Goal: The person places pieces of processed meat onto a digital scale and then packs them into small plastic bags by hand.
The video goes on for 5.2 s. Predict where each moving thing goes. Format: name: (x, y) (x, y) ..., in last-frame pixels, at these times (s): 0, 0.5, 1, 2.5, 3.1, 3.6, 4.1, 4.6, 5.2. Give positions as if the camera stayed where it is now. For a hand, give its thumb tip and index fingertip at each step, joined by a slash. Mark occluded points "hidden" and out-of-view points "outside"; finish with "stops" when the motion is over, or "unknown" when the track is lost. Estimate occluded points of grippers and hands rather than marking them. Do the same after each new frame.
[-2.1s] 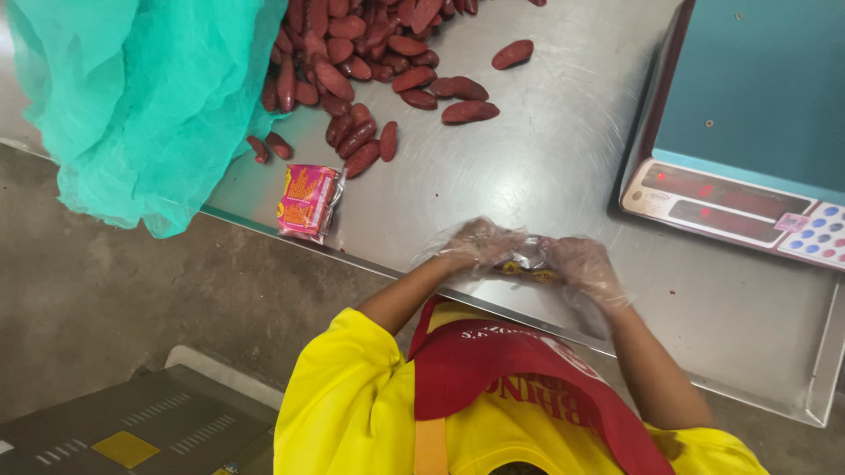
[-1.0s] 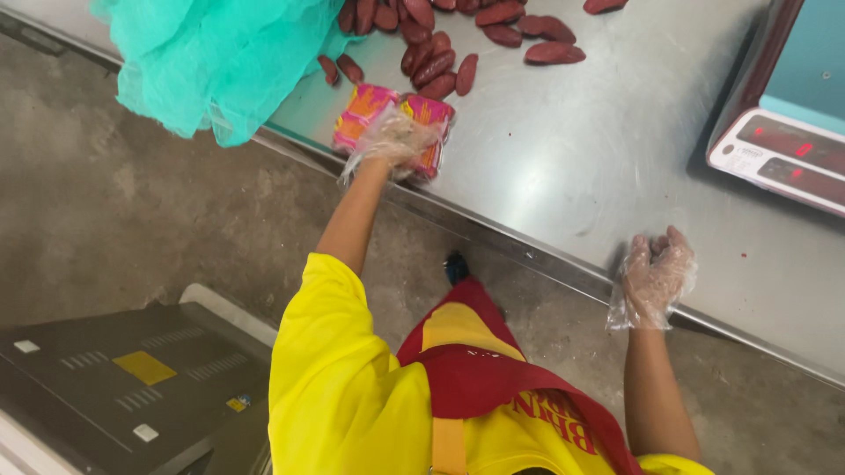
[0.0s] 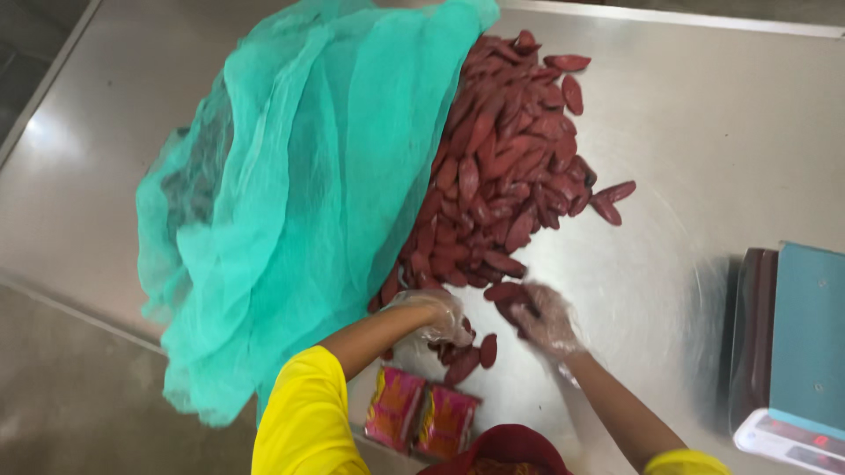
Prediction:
pile of red meat slices: (495, 178) (488, 156) (449, 133) (454, 171) (428, 182) (402, 216) (421, 252) (472, 281) (472, 281)
broad oval meat slice: hidden hidden hidden hidden hidden hidden hidden (555, 355) (685, 378)
left hand: (470, 333)/(445, 326) outside outside outside (462, 103)/(457, 100) (470, 265)/(477, 255) (491, 377)/(506, 351) (408, 451)/(412, 454) (503, 437)/(499, 425)
right hand: (525, 304)/(532, 288) (672, 105)/(711, 98) outside (523, 148)/(539, 121) (477, 132)/(484, 118) (462, 282)/(473, 256) (529, 364)/(523, 342) (587, 365)/(600, 325) (699, 354)/(707, 352)

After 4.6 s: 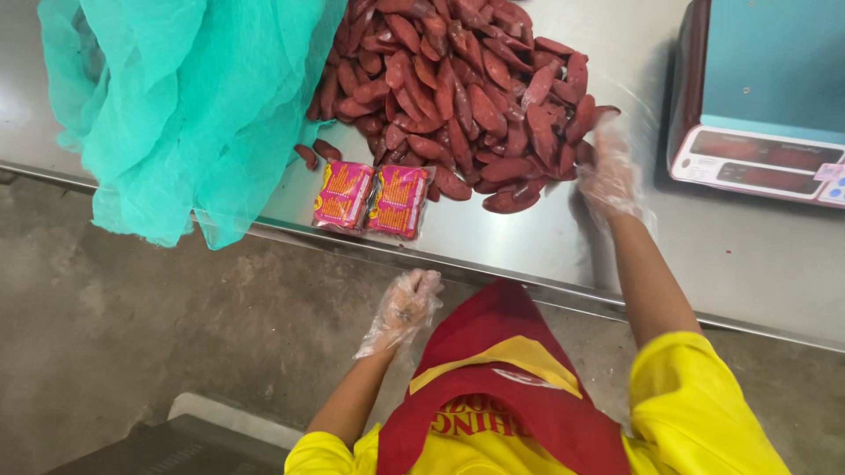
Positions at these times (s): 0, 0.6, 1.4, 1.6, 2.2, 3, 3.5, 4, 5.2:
broad oval meat slice: (603, 119) (708, 126) outside stops
handful of red meat slices: hidden hidden hidden (575, 165) (589, 221) (690, 103) outside hidden outside
left hand: (434, 277)/(437, 280) (519, 247)/(511, 241) (544, 187)/(554, 148) (555, 188)/(546, 162) (570, 242)/(563, 215) (669, 113)/(668, 123) (807, 21)/(806, 9) (405, 82)/(396, 97) (416, 99)/(412, 89)
right hand: (589, 170)/(602, 127) (691, 137)/(696, 135) (590, 195)/(594, 161) (619, 200)/(626, 183) (606, 168)/(604, 143) (669, 129)/(684, 103) outside (671, 128)/(675, 119) (553, 218)/(545, 219)

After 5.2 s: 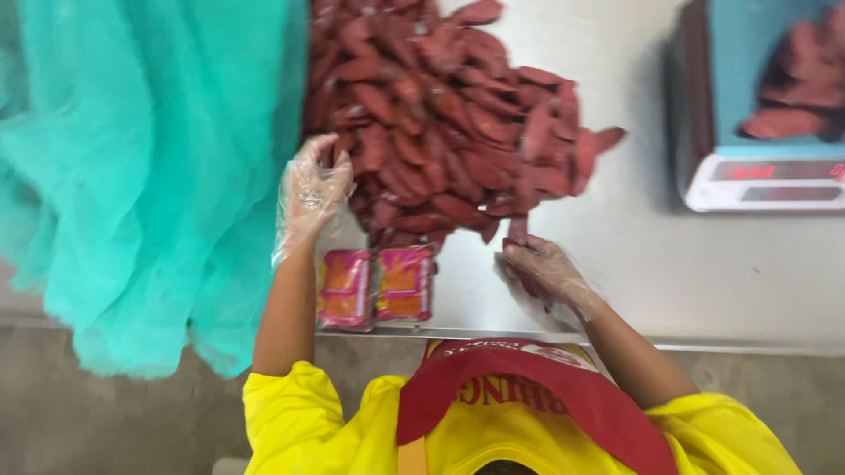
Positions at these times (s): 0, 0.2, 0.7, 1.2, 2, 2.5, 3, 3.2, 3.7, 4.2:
narrow red meat slice: (330, 150) (546, 98) (754, 47) (751, 58) stops
oval red meat slice: (606, 139) (606, 139) (606, 139) (606, 139) (606, 139) (584, 133) (706, 145) outside outside outside
dark red meat slice: (526, 273) (579, 265) (704, 273) (670, 259) (631, 231) (585, 225) (585, 225) (603, 220) hidden hidden
small oval meat slice: hidden hidden hidden hidden (566, 209) (566, 217) (566, 217) (583, 200) hidden hidden
left hand: (349, 152)/(344, 141) (515, 120)/(515, 99) (683, 51)/(673, 31) (546, 226)/(547, 212) (583, 232)/(576, 237) (505, 242)/(488, 231) (523, 228)/(503, 206) (610, 242)/(588, 202) (578, 201)/(578, 169) (533, 123)/(536, 99)
right hand: (508, 253)/(504, 252) (558, 260)/(558, 252) (677, 265)/(669, 258) (649, 256)/(645, 251) (612, 230)/(607, 202) (575, 149)/(569, 126) (699, 155)/(699, 146) outside outside outside

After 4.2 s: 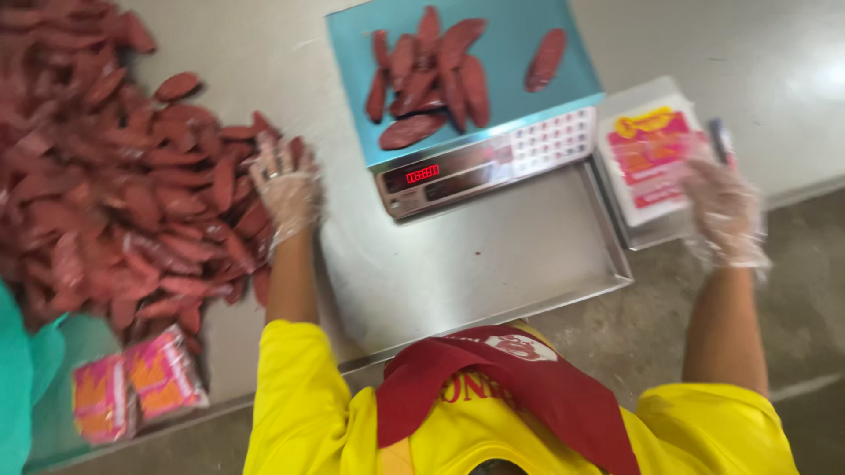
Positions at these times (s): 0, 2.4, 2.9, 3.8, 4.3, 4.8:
pink printed plastic bag: (654, 154) (348, 239) (315, 250) (307, 270) (321, 258) (327, 265)
oval red meat slice: (545, 59) hidden (361, 255) hidden hidden hidden
left hand: (314, 169)/(307, 147) (415, 262)/(412, 242) (380, 253)/(372, 227) (379, 274)/(369, 247) (394, 263)/(355, 225) (383, 254)/(377, 231)
right hand: (681, 178)/(691, 169) (501, 102)/(502, 88) (406, 263)/(396, 251) (378, 255)/(374, 253) unknown

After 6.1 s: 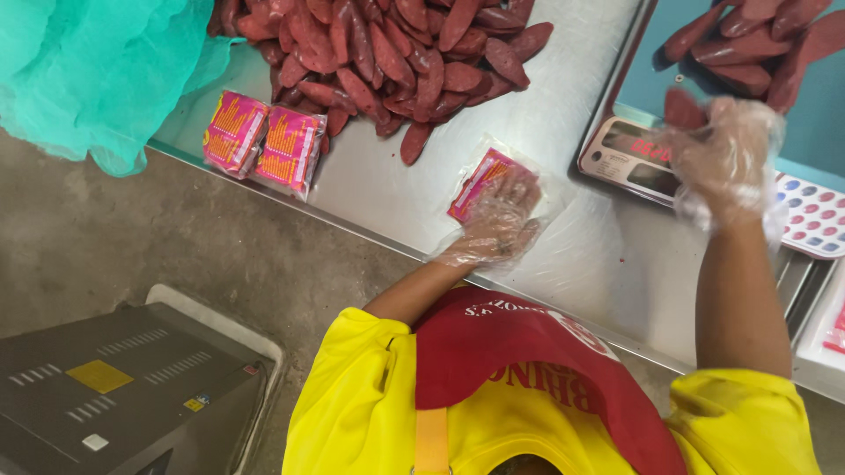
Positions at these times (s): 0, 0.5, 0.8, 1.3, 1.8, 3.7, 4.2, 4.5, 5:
broad oval meat slice: (687, 112) (542, 228) (547, 213) hidden hidden hidden hidden hidden hidden
left hand: (536, 223)/(533, 181) (531, 203)/(544, 177) (539, 218)/(553, 190) (538, 224)/(556, 194) (521, 214)/(524, 196) (532, 231)/(533, 188) (545, 218)/(547, 179) (546, 218)/(543, 174) (537, 235)/(539, 183)
right hand: (663, 133)/(679, 123) (538, 228)/(540, 212) (531, 227)/(527, 196) (515, 217)/(525, 205) (769, 100)/(814, 76) unknown

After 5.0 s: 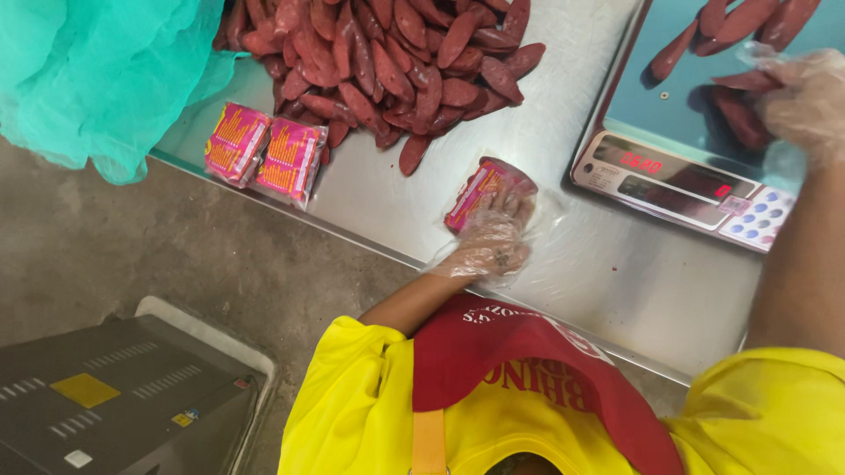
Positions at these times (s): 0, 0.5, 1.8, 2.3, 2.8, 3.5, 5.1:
left hand: (526, 245)/(527, 193) (533, 231)/(536, 199) (544, 235)/(548, 200) (543, 237)/(509, 181) (526, 231)/(527, 193) (535, 231)/(532, 189) (529, 239)/(516, 187)
right hand: (744, 104)/(756, 78) (568, 259)/(566, 224) (535, 211)/(525, 201) (762, 41)/(770, 24) (702, 147)/(714, 127) (618, 184)/(600, 172) (600, 191)/(589, 169)

